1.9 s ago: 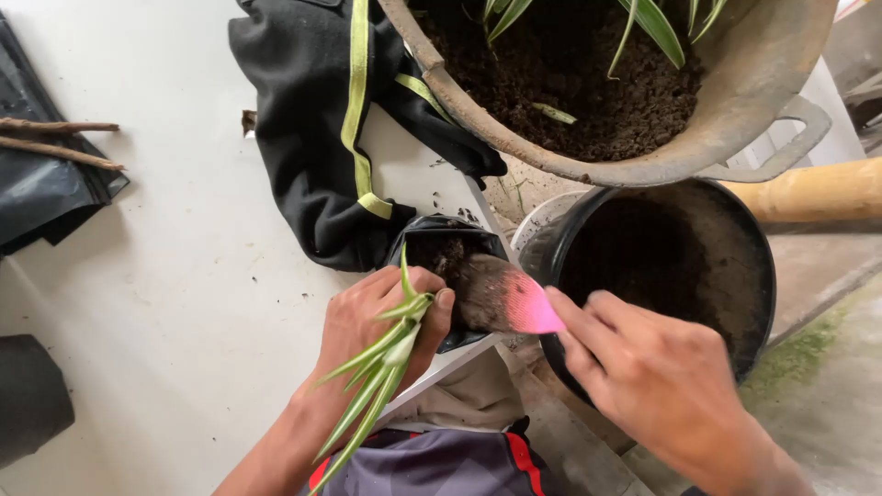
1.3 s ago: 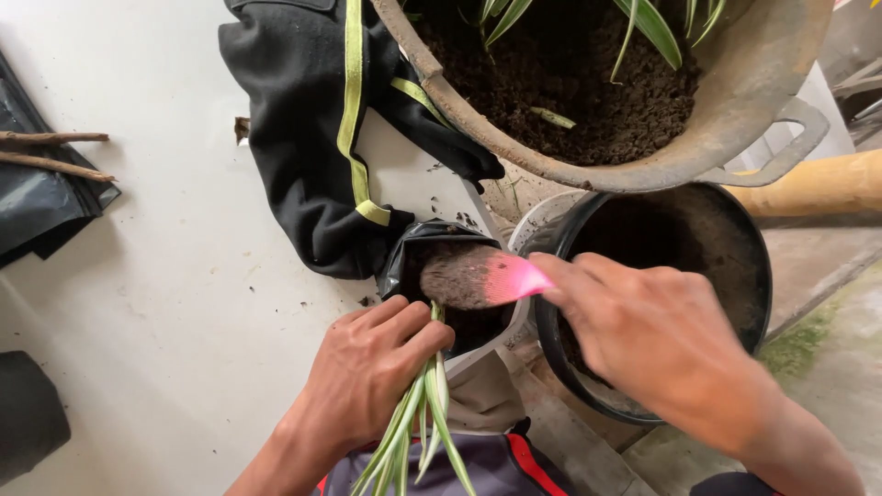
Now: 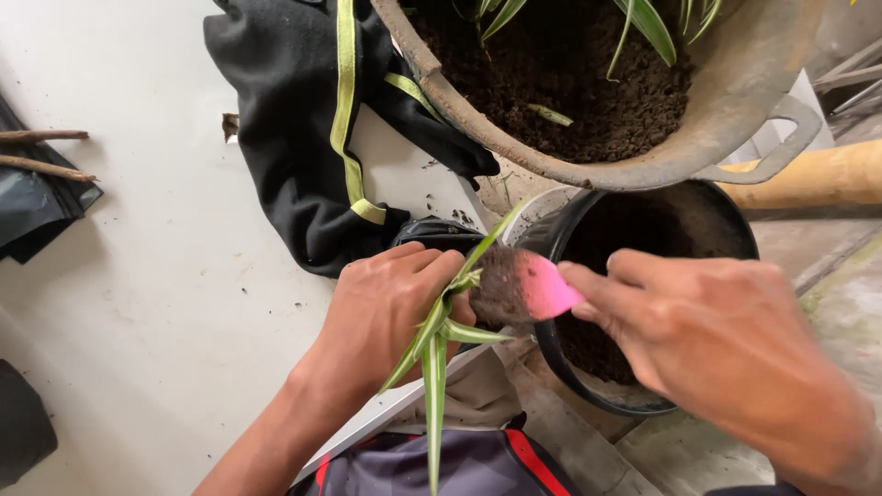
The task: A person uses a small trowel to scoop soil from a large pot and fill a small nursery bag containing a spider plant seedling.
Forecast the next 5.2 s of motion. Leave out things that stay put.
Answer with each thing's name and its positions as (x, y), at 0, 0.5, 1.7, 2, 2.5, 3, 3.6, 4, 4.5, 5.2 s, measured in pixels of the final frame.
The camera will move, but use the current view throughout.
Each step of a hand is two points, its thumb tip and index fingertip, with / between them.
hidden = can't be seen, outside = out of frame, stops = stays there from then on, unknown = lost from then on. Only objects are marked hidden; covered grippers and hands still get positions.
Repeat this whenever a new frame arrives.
small pink trowel: (535, 287) (521, 274) (513, 283) (488, 261) (503, 264) (512, 313) (521, 290) (535, 310) (508, 324) (507, 325)
spider plant seedling: (440, 317) (422, 326) (416, 329) (405, 353) (403, 353) (433, 324) (425, 325) (437, 309) (439, 313) (444, 303)
left hand: (442, 323)/(447, 307) (438, 294)/(430, 301) (444, 294)/(422, 310) (426, 314)/(425, 321) (426, 328)/(428, 318) (462, 317)/(434, 308) (442, 309)/(426, 307) (455, 308)/(430, 299) (453, 307)/(432, 301) (451, 300)/(435, 294)
right hand: (588, 311)/(564, 270) (590, 296)/(536, 254) (543, 296)/(560, 278) (520, 274)/(526, 255) (536, 272)/(532, 249) (530, 330)/(539, 305) (547, 310)/(538, 263) (565, 329)/(559, 287) (523, 338)/(525, 305) (529, 343)/(526, 308)

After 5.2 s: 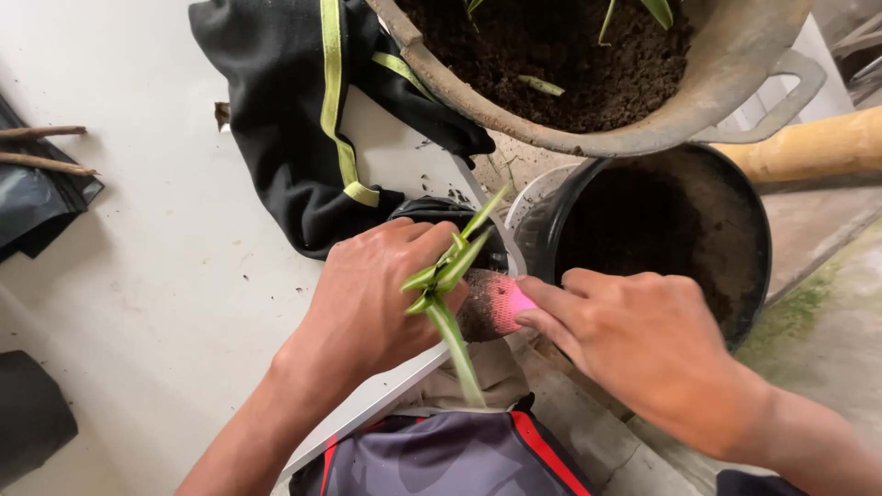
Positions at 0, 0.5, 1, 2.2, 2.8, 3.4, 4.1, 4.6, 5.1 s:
small pink trowel: (504, 303) (524, 273) (496, 250) (643, 135) (515, 262) (547, 235) (567, 18) (560, 20) (548, 31)
spider plant seedling: (440, 282) (426, 271) (407, 361) (419, 310) (384, 320) (394, 304) (463, 232) (487, 199) (485, 199)
left hand: (446, 280)/(429, 274) (438, 268)/(441, 270) (427, 345)/(425, 335) (467, 292)/(456, 239) (436, 281)/(435, 280) (449, 288)/(433, 244) (491, 247)/(514, 163) (487, 244)/(534, 115) (491, 234)/(525, 124)
right hand: (526, 319)/(523, 286) (552, 284)/(551, 256) (528, 275)/(520, 224) (694, 165)/(695, 125) (543, 278)/(535, 239) (602, 246)/(562, 216) (614, 26)/(625, 24) (550, 24)/(607, 31) (559, 33)/(588, 39)

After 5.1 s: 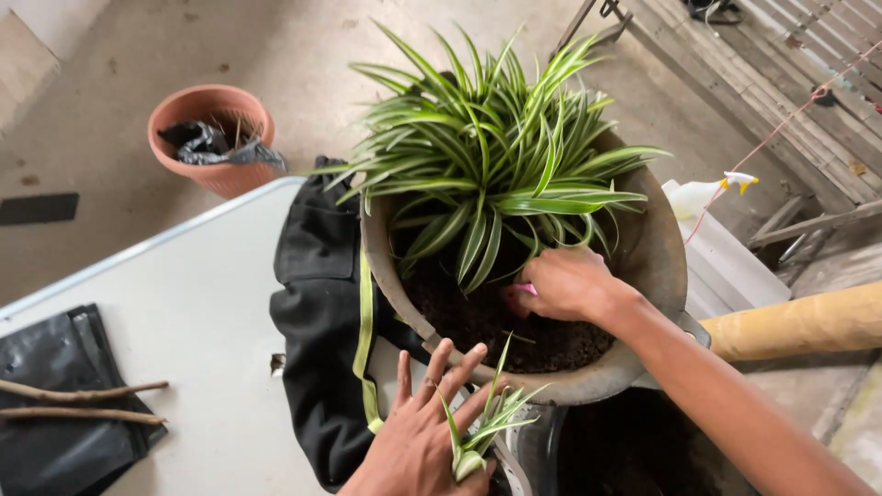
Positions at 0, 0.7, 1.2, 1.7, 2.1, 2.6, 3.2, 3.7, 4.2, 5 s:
small pink trowel: (515, 295) (566, 291) (565, 300) (567, 321) (568, 303) (570, 314) (548, 326) (571, 311) (601, 338) outside
spider plant seedling: (481, 435) (476, 436) (485, 433) (483, 432) (476, 437) (473, 437) (477, 436) (472, 450) (458, 474) (436, 432)
left hand: (489, 464)/(505, 379) (494, 471)/(506, 376) (496, 471)/(505, 376) (496, 471)/(504, 379) (494, 475)/(501, 374) (490, 472)/(503, 377) (497, 473)/(504, 375) (495, 479)/(503, 383) (480, 486)/(461, 478) (455, 445)/(406, 490)
right hand: (523, 297)/(545, 299) (571, 295)/(585, 293) (591, 309)/(603, 314) (554, 317)/(576, 340) (592, 317)/(570, 289) (615, 320)/(607, 321) (565, 333)/(548, 314) (594, 315)/(577, 292) (631, 364)/(617, 314) outside/(537, 475)

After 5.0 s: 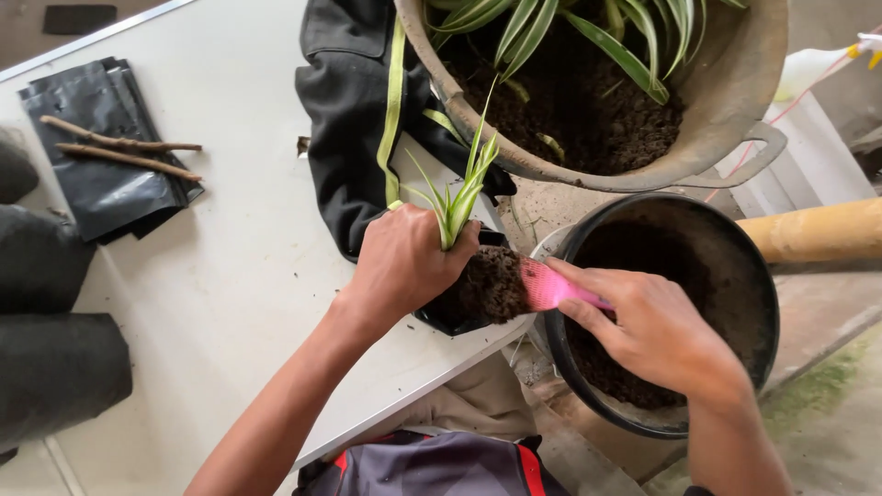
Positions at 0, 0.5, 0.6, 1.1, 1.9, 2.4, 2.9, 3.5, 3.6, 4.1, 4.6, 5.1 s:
small pink trowel: (535, 285) (529, 279) (527, 271) (512, 269) (516, 267) (520, 263) (513, 258) (549, 290) (543, 298) (527, 323) (521, 305) (526, 260)
spider plant seedling: (455, 207) (434, 224) (442, 221) (450, 257) (441, 255) (450, 258) (436, 275) (444, 272) (452, 266) (457, 263) (445, 275) (453, 337)
left hand: (472, 224)/(420, 253) (461, 224)/(427, 268) (465, 224)/(432, 266) (472, 250)/(450, 271) (471, 252)/(456, 261) (477, 256)/(453, 275) (472, 268)/(442, 285) (474, 259)/(442, 279) (477, 260)/(445, 277) (481, 258)/(450, 273) (472, 262)/(435, 279) (479, 339)/(473, 309)
right hand: (565, 306)/(550, 262) (558, 299)/(542, 255) (554, 299)/(538, 245) (539, 298)/(528, 250) (527, 298)/(529, 238) (548, 300)/(534, 240) (554, 290)/(529, 264) (593, 317)/(576, 279) (581, 325)/(569, 291) (566, 341)/(552, 307) (557, 318)/(549, 297) (561, 263)/(548, 251)

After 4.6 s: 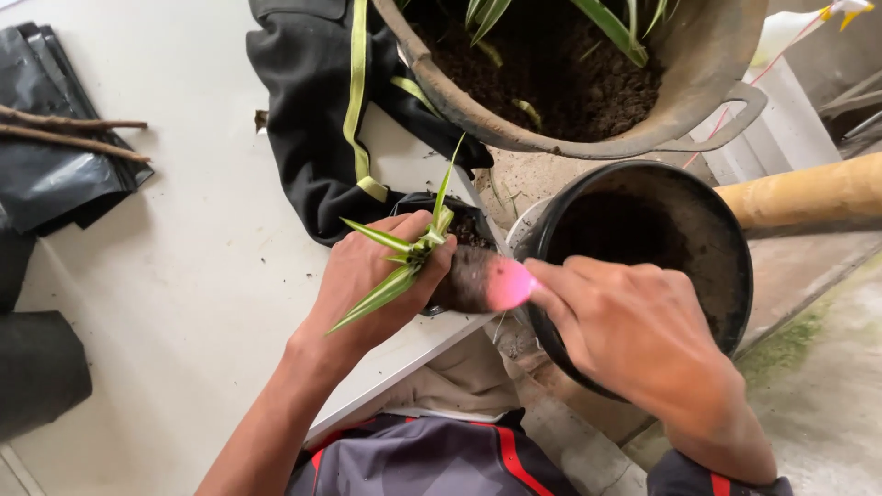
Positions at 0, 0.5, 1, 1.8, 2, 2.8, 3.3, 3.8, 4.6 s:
small pink trowel: (499, 281) (504, 235) (463, 239) (453, 231) (455, 232) (500, 259) (496, 269) (484, 287) (484, 249)
spider plant seedling: (419, 254) (430, 317) (461, 337) (460, 332) (459, 329) (422, 262) (430, 237) (433, 231) (426, 241)
left hand: (446, 239)/(409, 258) (457, 318)/(450, 288) (439, 334)/(464, 295) (427, 326)/(467, 284) (422, 321)/(464, 283) (443, 259)/(446, 246) (441, 256)/(440, 242) (444, 246)/(432, 244) (438, 244)/(427, 252)
right hand: (536, 293)/(527, 271) (539, 236)/(526, 224) (500, 239)/(497, 226) (484, 226)/(492, 224) (481, 225)/(482, 220) (528, 270)/(521, 243) (525, 279)/(514, 248) (508, 293)/(505, 271) (508, 254)/(499, 227)

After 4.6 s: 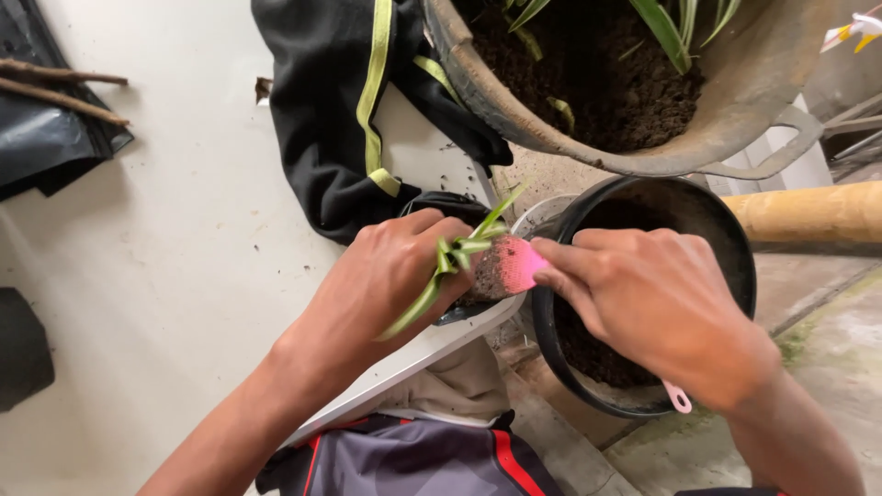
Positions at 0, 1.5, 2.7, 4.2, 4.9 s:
small pink trowel: (511, 265) (523, 257) (621, 24) (601, 41) (594, 71)
spider plant seedling: (455, 255) (433, 291) (462, 229) stops
left hand: (466, 258)/(454, 266) (458, 273)/(445, 285) (415, 135)/(478, 113) outside outside
right hand: (539, 275)/(528, 241) (557, 260)/(546, 241) (625, 49)/(644, 9) (620, 72)/(612, 60) (621, 92)/(602, 90)

